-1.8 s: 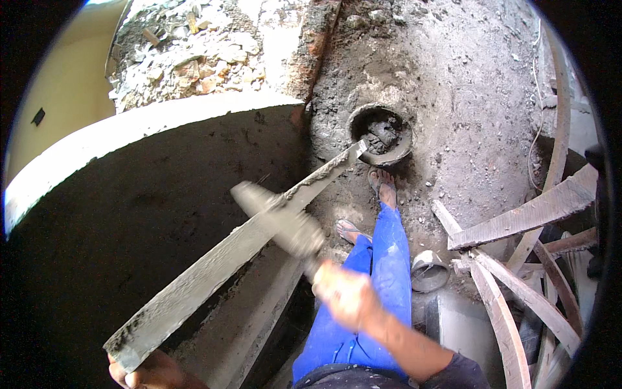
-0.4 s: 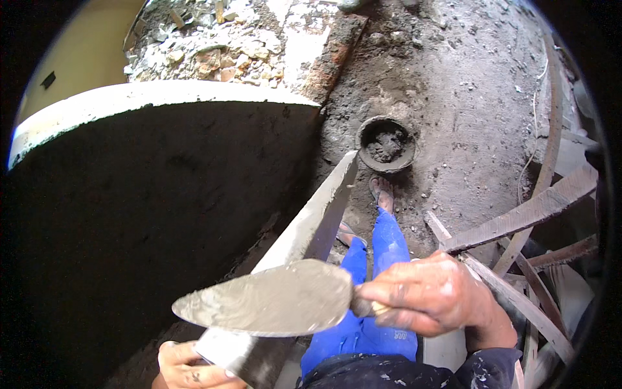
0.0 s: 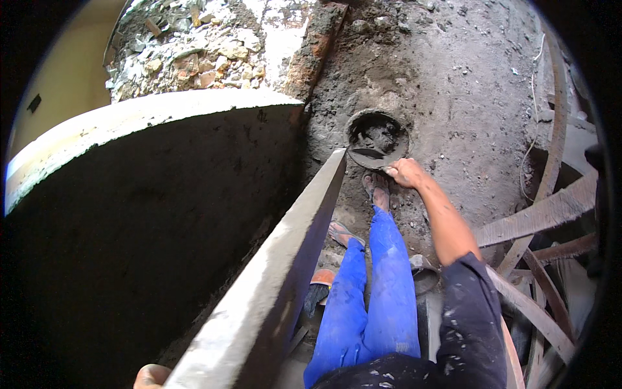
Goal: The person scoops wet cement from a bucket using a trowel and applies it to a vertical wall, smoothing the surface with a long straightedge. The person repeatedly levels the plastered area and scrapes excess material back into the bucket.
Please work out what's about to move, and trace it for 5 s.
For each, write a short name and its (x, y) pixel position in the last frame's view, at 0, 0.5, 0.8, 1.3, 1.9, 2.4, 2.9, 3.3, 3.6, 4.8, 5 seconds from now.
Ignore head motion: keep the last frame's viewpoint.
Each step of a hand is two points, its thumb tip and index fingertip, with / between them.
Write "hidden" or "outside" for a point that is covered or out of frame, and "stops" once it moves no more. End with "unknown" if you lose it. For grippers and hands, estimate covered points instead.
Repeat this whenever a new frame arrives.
long metal straightedge: (279, 263) (257, 278) (265, 294) (290, 266) (288, 318) (299, 317) (307, 316) (319, 322) (313, 328) (308, 324) (306, 325)
trowel with yellow handle: (374, 159) (436, 211) (454, 199) (456, 148) hidden hidden outside outside (127, 373) (464, 253) (441, 258)
left hand: outside/(162, 377) (196, 364)/(197, 359) (217, 354)/(227, 357) (242, 301)/(247, 305) (267, 354)/(270, 354) (277, 355)/(277, 353) (292, 345)/(294, 344) (287, 355)/(286, 354) (284, 363)/(278, 358) (273, 353)/(260, 354) (339, 345)/(334, 336)
right hand: (388, 173)/(390, 171) (434, 227)/(438, 232) (453, 219)/(460, 227) (460, 208)/(469, 213) (257, 354)/(269, 342) (255, 368)/(260, 356) unknown

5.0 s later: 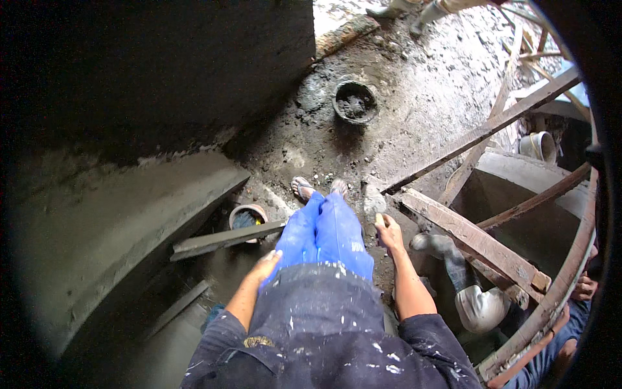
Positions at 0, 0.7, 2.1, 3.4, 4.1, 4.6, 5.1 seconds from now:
trowel with yellow handle: (375, 206) (354, 111) (354, 111) (354, 111) (354, 111) (351, 113) (357, 105)
small water scoop: hidden hidden (367, 181) (367, 117) hidden hidden hidden
left hand: (277, 250)/(268, 248) (300, 247)/(283, 233) (295, 242)/(287, 236) (294, 238)/(287, 234) (296, 242)/(289, 238) (299, 231)/(290, 229) (298, 205)/(291, 202)
right hand: (379, 221)/(385, 213) (349, 239)/(349, 242) (365, 188)/(367, 183) (372, 125)/(377, 125) (355, 212)/(359, 211) (354, 128)/(357, 124) (357, 112)/(358, 114)

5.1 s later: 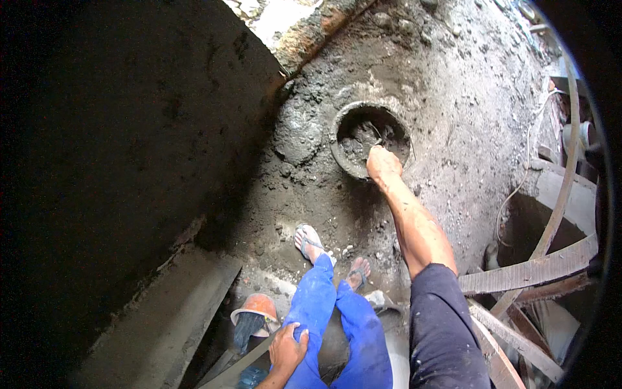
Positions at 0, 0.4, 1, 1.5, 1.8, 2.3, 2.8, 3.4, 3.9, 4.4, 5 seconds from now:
trowel with yellow handle: (374, 139) (385, 133) (391, 153) (385, 119) (392, 149) (364, 161) (395, 133) (385, 145) (391, 174) (358, 156) (383, 152)
left hand: (307, 334)/(297, 326) (307, 319)/(301, 309) (335, 172)/(327, 166) (340, 176)/(334, 177) (341, 174)/(333, 175) (339, 178)/(333, 180) (340, 176)/(334, 178) (346, 168)/(338, 168) (344, 171)/(337, 169) (336, 172)/(332, 172) (349, 166)/(341, 164)
right hand: (378, 157)/(379, 158) (392, 146)/(392, 149) (403, 164)/(405, 162) (402, 143)/(403, 140) (403, 161)/(406, 159) (370, 179)/(366, 176) (402, 160)/(404, 162) (395, 143)/(399, 145) (395, 185)/(396, 182) (369, 167)/(360, 162) (391, 164)/(394, 160)

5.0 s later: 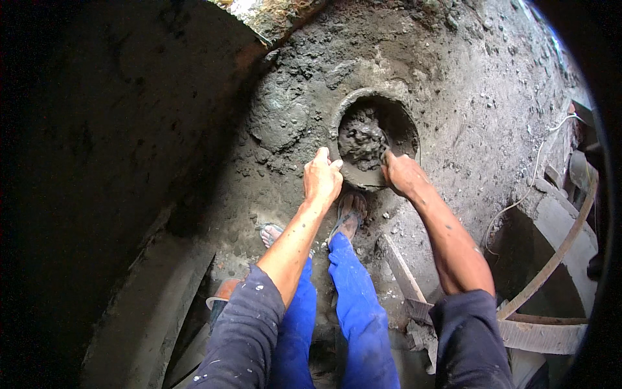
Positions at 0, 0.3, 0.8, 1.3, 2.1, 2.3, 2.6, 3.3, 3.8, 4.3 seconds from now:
trowel with yellow handle: (381, 151) (400, 128) (398, 131) (376, 169) (372, 140) (373, 145) (375, 151) (379, 166) stops
black cement bucket: (375, 138) (372, 140) (374, 139) (367, 143) (371, 141) (351, 124) (348, 102) (351, 125) (353, 132) (366, 141)
broken grey water bucket: hidden hidden hidden hidden hidden hidden (360, 311) (352, 301) (383, 305) hidden
left hand: (337, 162)/(328, 159) (339, 161)/(329, 158) (349, 156)/(340, 150) (344, 154)/(336, 153) (335, 157)/(329, 156) (316, 152)/(309, 152) (303, 125)/(297, 127) (308, 145)/(302, 147) (312, 154)/(308, 154) (331, 162)/(328, 161)
right hand: (387, 167)/(392, 161) (405, 146)/(406, 143) (414, 136)/(418, 137) (397, 160)/(390, 171) (385, 154)/(390, 150) (345, 137)/(351, 127) (353, 137)/(356, 129) (338, 311)/(337, 303) (377, 308)/(377, 303) (391, 260)/(378, 254)

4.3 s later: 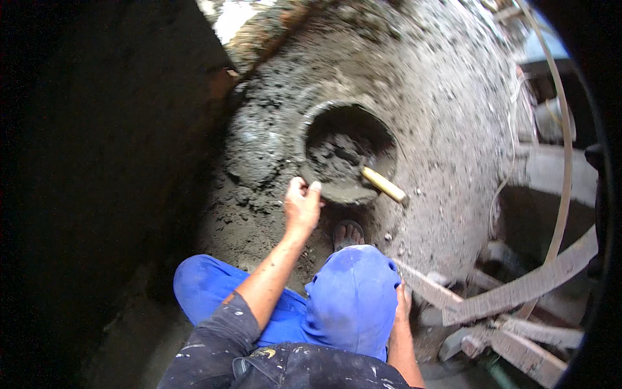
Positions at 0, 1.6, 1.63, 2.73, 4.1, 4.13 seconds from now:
trowel with yellow handle: (367, 173) (353, 181) (350, 177) (352, 157) (356, 176) (355, 174)
left hand: (317, 183)/(313, 184) (340, 179)/(317, 163) (339, 179)/(317, 161) (342, 168)/(317, 152) (339, 174)/(318, 156) (338, 173)/(316, 155)
right hand: (407, 280)/(390, 280) (376, 172)/(379, 183) (375, 168)/(373, 181) (382, 151)/(384, 146) (375, 167)/(378, 179) (376, 166)/(374, 180)

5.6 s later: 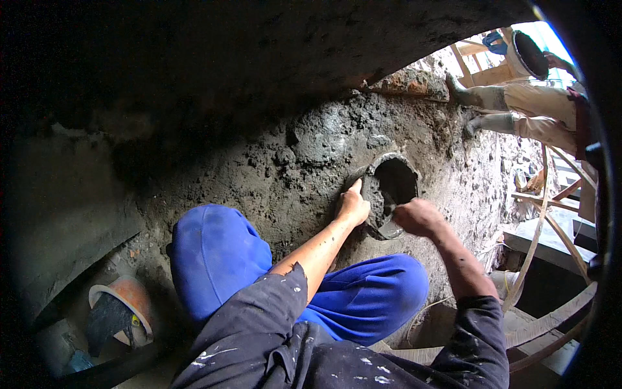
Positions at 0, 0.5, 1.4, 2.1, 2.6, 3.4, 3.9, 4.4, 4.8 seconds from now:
trowel with yellow handle: (388, 209) (421, 187) (378, 214) (414, 196) (379, 194) (398, 209) (390, 205) (367, 208) (367, 208)
broken grey water bucket: hidden hidden hidden hidden hidden hidden hidden (366, 364) (327, 354)
left hand: (362, 199)/(355, 177) (365, 203)/(357, 178) (365, 205)/(357, 184) (362, 203)/(358, 182) (362, 200)/(358, 177) (361, 207)/(348, 185) (323, 265)/(302, 232) (198, 381)/(186, 327) (193, 381)/(187, 328)
right hand: (403, 214)/(406, 215) (431, 194)/(445, 199) (389, 216)/(384, 227) (410, 202)/(415, 203) (399, 209)/(399, 210) (395, 215)/(399, 219) (389, 223)/(384, 222) (327, 302)/(307, 303) (335, 358)/(332, 361)

